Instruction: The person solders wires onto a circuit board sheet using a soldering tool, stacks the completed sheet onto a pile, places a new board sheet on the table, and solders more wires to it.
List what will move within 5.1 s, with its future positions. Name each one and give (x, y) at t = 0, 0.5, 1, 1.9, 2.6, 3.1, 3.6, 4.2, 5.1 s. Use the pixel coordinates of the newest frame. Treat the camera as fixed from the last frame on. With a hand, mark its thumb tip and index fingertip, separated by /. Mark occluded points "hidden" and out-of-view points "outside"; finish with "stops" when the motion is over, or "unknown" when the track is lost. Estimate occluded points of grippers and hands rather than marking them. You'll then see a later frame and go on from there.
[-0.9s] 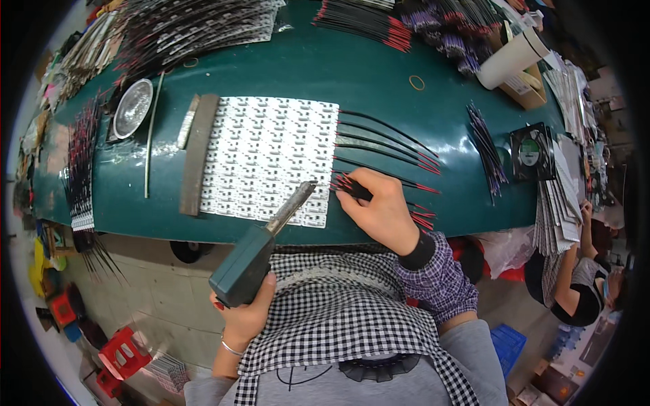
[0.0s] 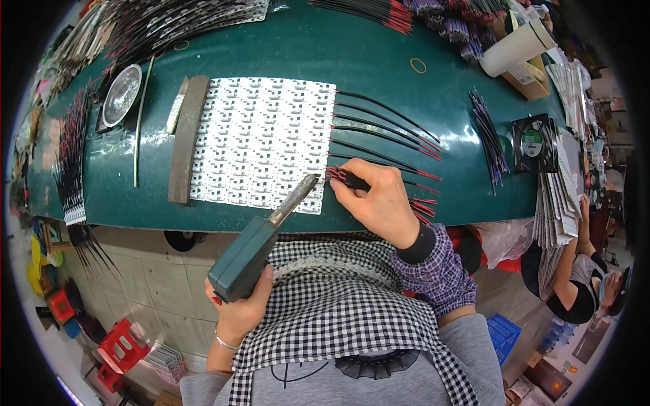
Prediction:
dark green soldering gun: (254, 249) (259, 248) (254, 252) (244, 256) (247, 259) (248, 260) (261, 261) (257, 265) (246, 266)
bunch of black wires with red tips: (355, 182) (353, 180) (355, 178) (361, 178) (352, 192) (353, 193) (352, 192) (353, 188) (380, 192)
left hand: (268, 269)/(259, 260) (271, 268)/(263, 262) (269, 271)/(261, 266) (260, 276)/(247, 260) (265, 278)/(253, 267) (265, 279)/(255, 269) (270, 280)/(263, 272) (268, 283)/(261, 273) (263, 283)/(253, 274)
right hand: (337, 185)/(340, 175) (338, 184)/(344, 175) (339, 180)/(347, 179) (341, 179)/(347, 171) (337, 197)/(340, 186) (334, 195)/(338, 186) (335, 194)/(338, 190) (335, 193)/(346, 187) (354, 189)/(354, 175)

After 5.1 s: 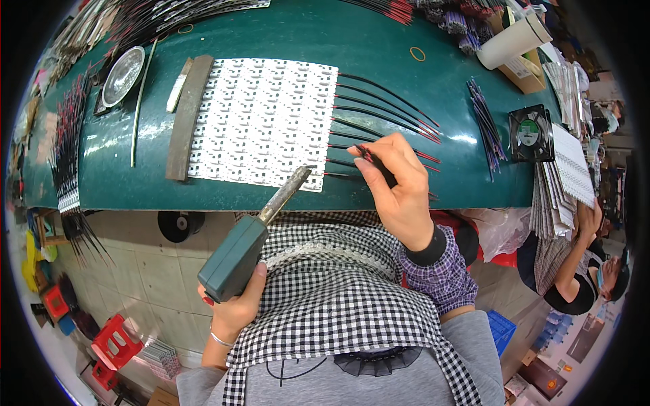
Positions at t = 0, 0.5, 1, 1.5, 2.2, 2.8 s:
dark green soldering gun: (244, 247) (246, 249) (250, 250) (257, 252) (257, 255) (252, 258)
bunch of black wires with red tips: (383, 170) (356, 183) (353, 183) stops
left hand: (261, 265)/(252, 255) (263, 267)/(254, 259) (266, 271)/(257, 265) (268, 275)/(258, 262) (266, 275)/(260, 265) (263, 279)/(254, 267)
right hand: (356, 166)/(357, 152) (339, 188)/(343, 181) (334, 185)/(339, 178) stops

